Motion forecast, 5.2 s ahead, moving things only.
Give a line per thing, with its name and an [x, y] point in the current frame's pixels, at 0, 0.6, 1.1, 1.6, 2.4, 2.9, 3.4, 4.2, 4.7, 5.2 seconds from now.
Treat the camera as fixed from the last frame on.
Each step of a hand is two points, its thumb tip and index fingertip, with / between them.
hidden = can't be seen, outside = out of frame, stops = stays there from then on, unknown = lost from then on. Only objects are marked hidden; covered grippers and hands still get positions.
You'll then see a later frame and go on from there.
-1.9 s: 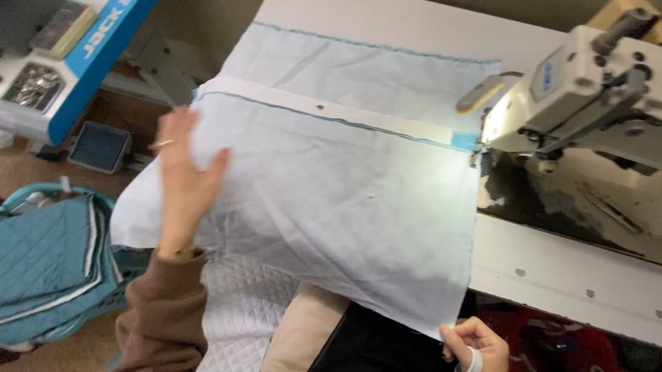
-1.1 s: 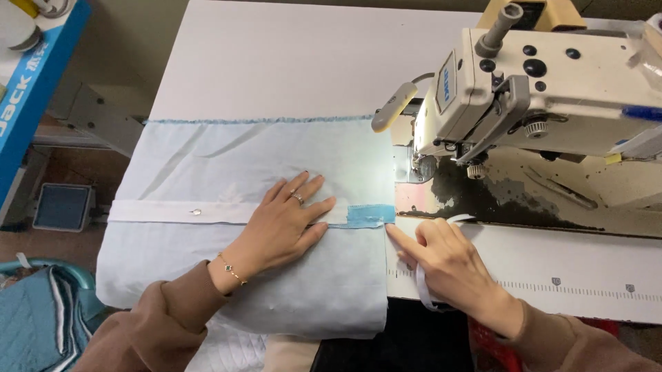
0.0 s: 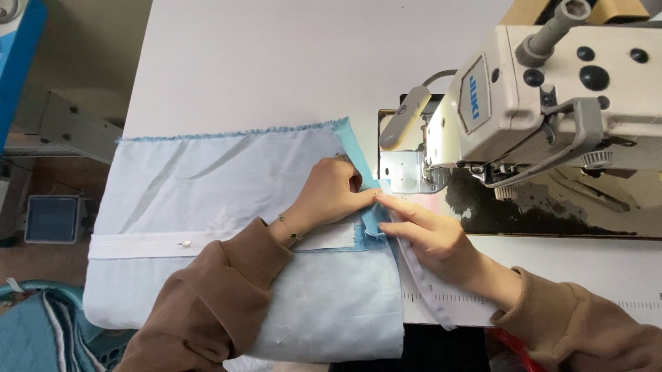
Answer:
light blue zippered fabric cover: [274, 269] [276, 269] [275, 272] [272, 283] [269, 274] [290, 255] [298, 245] [295, 251] [268, 266] [274, 279]
white piping strip: [424, 289] [420, 288] [421, 286] [422, 294] [435, 302] [462, 281] [466, 274] [483, 292] [462, 295] [449, 316]
left hand: [380, 191]/[349, 197] [371, 185]/[346, 191] [378, 200]/[360, 205] [349, 223]/[384, 208] [349, 214]/[371, 194] [388, 181]/[417, 158] [395, 176]/[428, 172] [409, 171]/[413, 174] [439, 341]/[440, 348] [403, 353]/[419, 356]
right hand: [398, 227]/[381, 226] [392, 227]/[379, 222] [397, 224]/[382, 225] [411, 232]/[395, 231] [384, 260]/[380, 233] [423, 231]/[420, 205] [425, 226]/[422, 201] [456, 248]/[444, 224] [454, 343]/[463, 332] [435, 352]/[427, 344]

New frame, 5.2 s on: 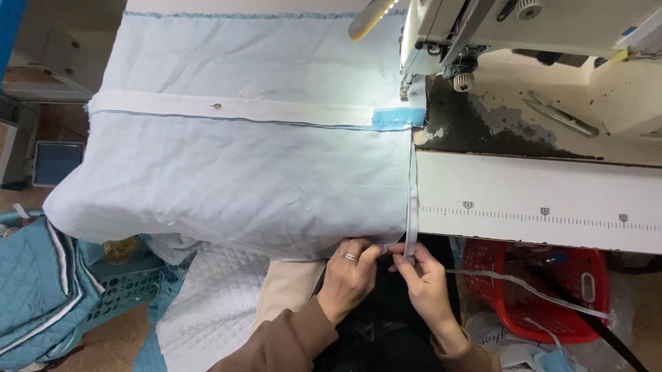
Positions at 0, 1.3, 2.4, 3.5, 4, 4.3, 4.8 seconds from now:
light blue zippered fabric cover: [248, 170] [260, 168] [256, 172] [243, 138] [239, 126] [240, 120] [239, 115]
white piping strip: [412, 222] [404, 261] [506, 300] hidden hidden hidden hidden
left hand: [365, 249]/[378, 249] [402, 352]/[410, 362] [393, 299]/[384, 304] [402, 70]/[403, 60] [392, 51]/[387, 49] [386, 114]/[402, 99] [381, 119]/[399, 101]
right hand: [397, 256]/[390, 250] [394, 293]/[385, 291] [404, 310]/[402, 311] unknown

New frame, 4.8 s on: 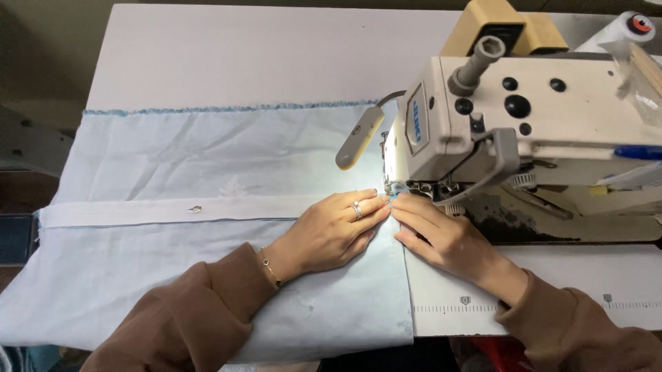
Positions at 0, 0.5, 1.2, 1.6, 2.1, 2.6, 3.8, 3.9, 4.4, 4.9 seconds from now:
light blue zippered fabric cover: [222, 243] [223, 200] [227, 257] [234, 272] [236, 271] [229, 270] [249, 274] [247, 274] [229, 265] [238, 299]
white piping strip: hidden hidden [416, 325] [427, 362] [423, 361] [422, 352] outside outside outside outside
left hand: [372, 231]/[388, 211] [366, 198]/[379, 180] [407, 353]/[414, 366] outside outside [254, 365]/outside outside outside [237, 248]/[181, 243] outside
right hand: [396, 233]/[391, 212] [393, 208]/[387, 182] [431, 340]/[437, 321] outside outside/[400, 364] outside outside outside outside outside

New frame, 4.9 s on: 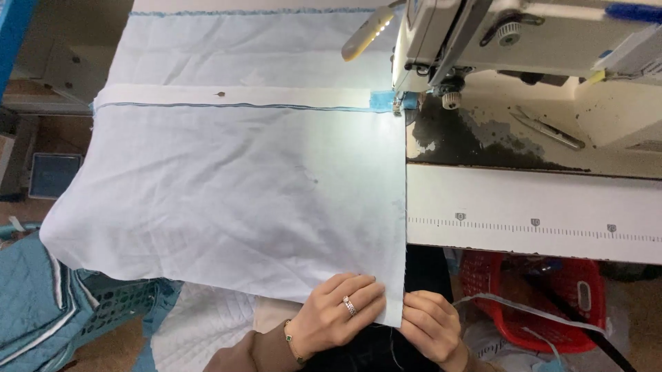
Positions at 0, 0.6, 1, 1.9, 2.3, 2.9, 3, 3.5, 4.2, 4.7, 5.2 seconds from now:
light blue zippered fabric cover: [243, 165] [245, 159] [240, 138] [258, 39] [247, 18] [247, 12] [249, 10] [260, 13] [256, 18] [253, 25] [250, 29]
white piping strip: [476, 298] [483, 294] [484, 284] [426, 182] [401, 137] [412, 169] [406, 175] [389, 148] [401, 177] [390, 176] [388, 174]
metal thread snips: [548, 128] [548, 128] [548, 128] [548, 128] [548, 128] [548, 128] [548, 128] [548, 128] [464, 145] [403, 158] [405, 141]
left hand: [374, 296]/[378, 301] [368, 257]/[371, 255] [392, 80]/[390, 73] [411, 8]/[389, 0] outside [362, 137]/[368, 119] [380, 120]/[385, 123] [372, 133]/[385, 132] [395, 160]/[385, 137] [386, 164]/[383, 133] [384, 164]/[385, 131]
right hand: [395, 316]/[397, 318] [391, 315]/[389, 317] [394, 309]/[381, 296] [389, 164]/[379, 183] [398, 142]/[382, 139] [381, 159]/[385, 141] [381, 172]/[386, 151] [371, 206]/[375, 195] [527, 123]/[511, 117] [403, 148]/[397, 140] [394, 139]/[400, 137]

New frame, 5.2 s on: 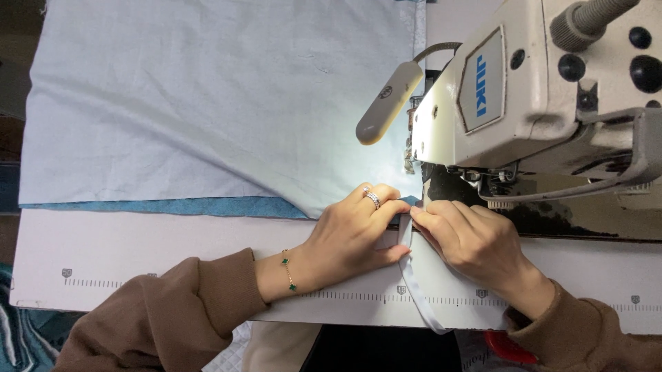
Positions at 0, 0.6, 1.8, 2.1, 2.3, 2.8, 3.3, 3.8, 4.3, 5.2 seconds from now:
light blue zippered fabric cover: [222, 83] [228, 75] [223, 59] [216, 43] [216, 39] [219, 39] [218, 37] [212, 40] [202, 97] [230, 251]
white piping strip: [413, 284] [417, 289] [427, 269] [433, 262] [441, 267] [456, 289] [473, 294] [480, 300] [483, 301] [406, 313]
metal thread snips: [422, 212] [466, 211] hidden hidden hidden hidden [531, 211] stops
left hand: [398, 245]/[402, 210] [408, 241]/[403, 219] [381, 226]/[403, 197] [379, 206]/[400, 183] [378, 193]/[392, 171] [368, 176]/[355, 162] [366, 170]/[357, 158] [227, 155]/[249, 125] [162, 222]/[184, 200] [156, 194]/[144, 143]
right hand: [414, 222]/[421, 217] [458, 221]/[449, 213] [416, 222]/[405, 206] [419, 208]/[408, 194] [426, 204]/[410, 187] [416, 262]/[404, 234] [418, 208]/[433, 200] [417, 209]/[437, 204] [430, 196]/[441, 202] outside/[364, 337]

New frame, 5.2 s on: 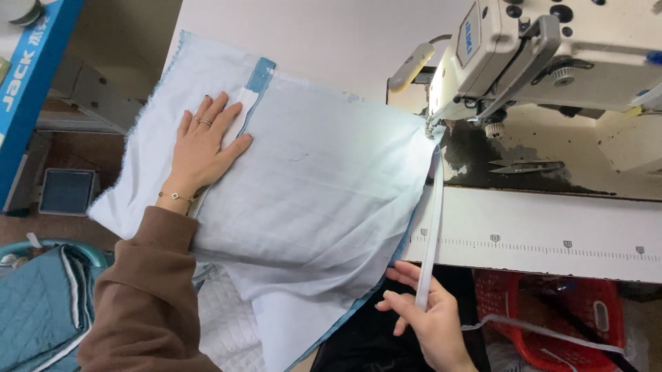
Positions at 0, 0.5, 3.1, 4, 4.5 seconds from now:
light blue zippered fabric cover: [290, 191] [287, 200] [344, 205] [304, 172] [316, 151]
white piping strip: [430, 238] [427, 252] [451, 267] [476, 197] [459, 196]
left hand: [248, 136]/[239, 106] [242, 145]/[231, 115] [415, 268]/[401, 281] [435, 166]/[420, 158] [434, 151]/[420, 154]
right hand: [388, 293]/[395, 265] [378, 319]/[379, 321] [451, 359]/[429, 353] [462, 148]/[448, 145] [448, 157]/[438, 161]

